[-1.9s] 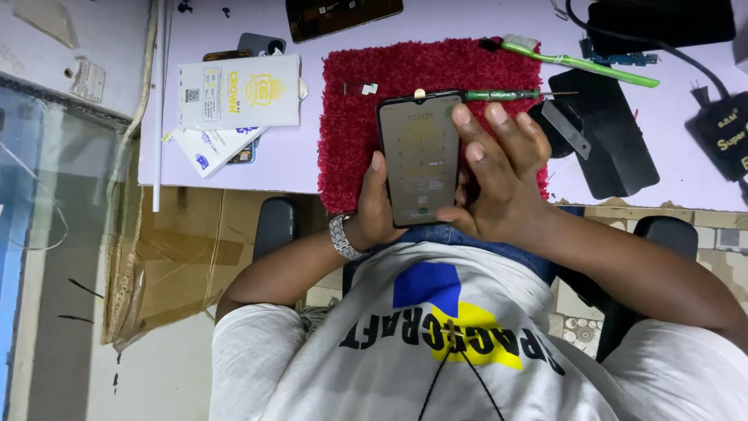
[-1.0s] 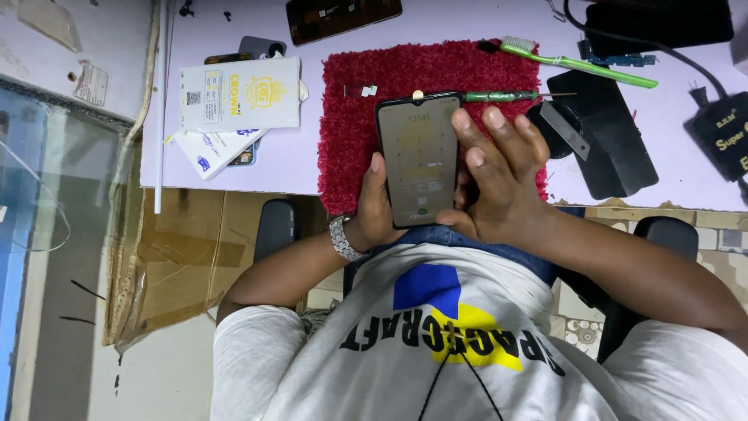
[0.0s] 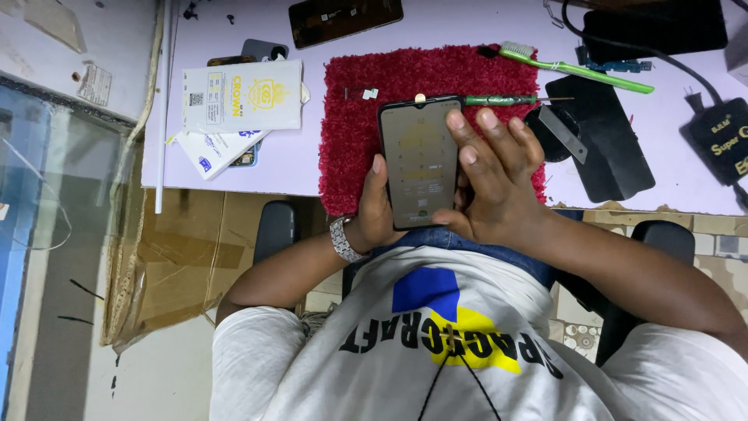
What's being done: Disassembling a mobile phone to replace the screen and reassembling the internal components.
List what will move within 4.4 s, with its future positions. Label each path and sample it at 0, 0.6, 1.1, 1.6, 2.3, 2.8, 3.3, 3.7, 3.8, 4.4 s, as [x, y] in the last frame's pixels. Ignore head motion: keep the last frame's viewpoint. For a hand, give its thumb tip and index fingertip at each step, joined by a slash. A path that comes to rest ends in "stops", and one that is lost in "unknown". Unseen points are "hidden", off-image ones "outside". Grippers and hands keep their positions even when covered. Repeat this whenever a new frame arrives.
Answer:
smartphone with exposed battery and board: [422, 161] [422, 162] [397, 142] stops
left hand: [378, 161]/[444, 150] [378, 164]/[443, 145] [354, 139]/[438, 142] [364, 139]/[439, 143] [364, 139]/[438, 143] [365, 138]/[437, 141] [362, 139]/[437, 140] [361, 138]/[437, 141] [362, 141]/[436, 140] [362, 144]/[436, 147]
right hand: [428, 223]/[455, 153] [429, 226]/[457, 159] [452, 258]/[440, 232] [451, 244]/[435, 218] [448, 245]/[432, 217] [448, 246]/[431, 218] [442, 247]/[426, 216] [444, 251]/[430, 222] [447, 255]/[434, 226] [447, 251]/[436, 225]

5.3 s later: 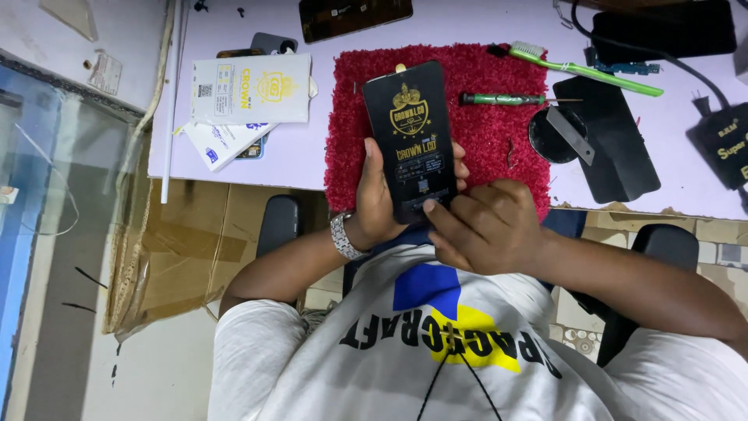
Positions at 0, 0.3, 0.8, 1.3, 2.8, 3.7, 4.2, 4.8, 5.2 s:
smartphone with exposed battery and board: [413, 141] [397, 135] [418, 130] [406, 133] [456, 178] [458, 183] stops
left hand: [367, 144]/[456, 150] [361, 165]/[441, 133] [428, 181]/[409, 139] [418, 161]/[418, 104] [458, 210]/[464, 175] [466, 205]/[468, 166] [459, 208]/[463, 168] [457, 209]/[463, 167] [466, 209]/[468, 165]
right hand: [433, 237]/[430, 207] [412, 241]/[448, 172] [448, 204]/[443, 161] [456, 190]/[435, 149] [478, 174]/[476, 171] [475, 179]/[478, 178] [473, 178]/[478, 171] [478, 175]/[479, 176] [478, 181]/[475, 182]

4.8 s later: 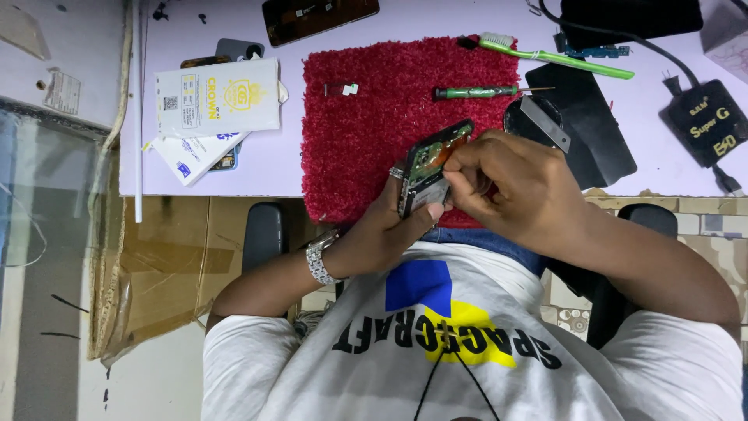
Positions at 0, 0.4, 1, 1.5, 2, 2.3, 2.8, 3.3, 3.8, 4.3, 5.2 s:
smartphone with exposed battery and board: [430, 175] [432, 180] [434, 184] [422, 181] [406, 173] [408, 174] [414, 181] [420, 189] [421, 190] [426, 191] [427, 186]
left hand: [432, 205]/[437, 161] [441, 205]/[440, 159] [440, 212]/[440, 164] [433, 198]/[447, 159] [417, 190]/[417, 151] [418, 186]/[423, 156] [427, 200]/[426, 150] [432, 213]/[440, 164] [432, 218]/[444, 175] [435, 220]/[437, 170] [432, 211]/[435, 164]
right hand: [448, 169]/[450, 170] [449, 176]/[446, 176] [441, 174]/[462, 184] [451, 171]/[448, 161] [442, 182]/[425, 156] [431, 203]/[407, 178] [452, 169]/[451, 160] [451, 174]/[454, 169] [448, 175]/[456, 171] [449, 177]/[453, 179] [445, 179]/[453, 182]

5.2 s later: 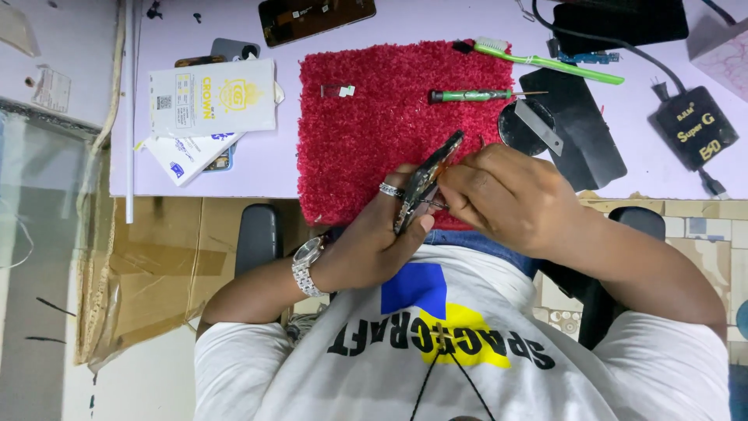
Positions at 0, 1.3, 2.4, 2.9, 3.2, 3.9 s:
smartphone with exposed battery and board: [424, 187] [429, 194] [426, 201] [421, 198] [410, 189] [391, 186]
left hand: [429, 212]/[432, 165] [429, 220]/[438, 173] [427, 229]/[435, 192] [424, 224]/[430, 190] [420, 221]/[428, 175] [401, 207]/[404, 150]
right hand: [443, 180]/[450, 183] [447, 187]/[446, 182] [448, 192]/[451, 189] [443, 187]/[450, 185] [446, 179]/[452, 162] [425, 198]/[416, 180]

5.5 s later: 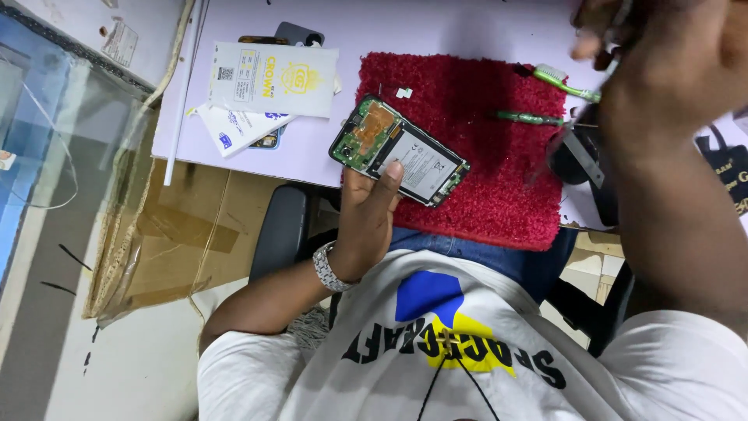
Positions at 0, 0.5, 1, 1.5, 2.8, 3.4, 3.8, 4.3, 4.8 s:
smartphone with exposed battery and board: [400, 152] [389, 149] [384, 149] [384, 150] [392, 169] [396, 174] [387, 154] [383, 143] [387, 145]
cracked black screen with flex cable: hidden [488, 217] [489, 231] hidden [519, 200] [493, 209] [477, 215] [460, 222] [454, 211]
left hand: [396, 167]/[388, 150] [396, 169]/[384, 143] [394, 170]/[372, 134] [395, 174]/[381, 139] [402, 190]/[405, 164] [404, 197]/[410, 172] [398, 177]/[384, 139] [397, 167]/[376, 131] [400, 168]/[374, 128]

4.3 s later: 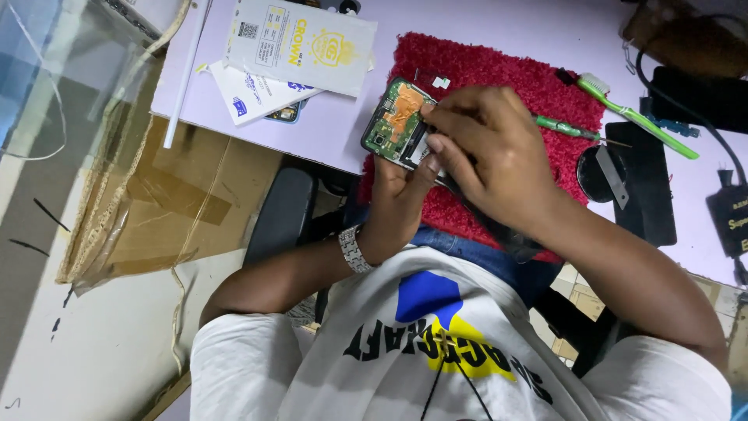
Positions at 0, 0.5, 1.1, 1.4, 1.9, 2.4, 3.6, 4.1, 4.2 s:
cracked black screen with flex cable: [500, 229] [494, 217] [498, 209] [494, 207] stops
right hand: [427, 145]/[427, 115] [422, 140]/[432, 88] [424, 132]/[423, 107] [422, 134]/[421, 108] [418, 133]/[412, 111] stops

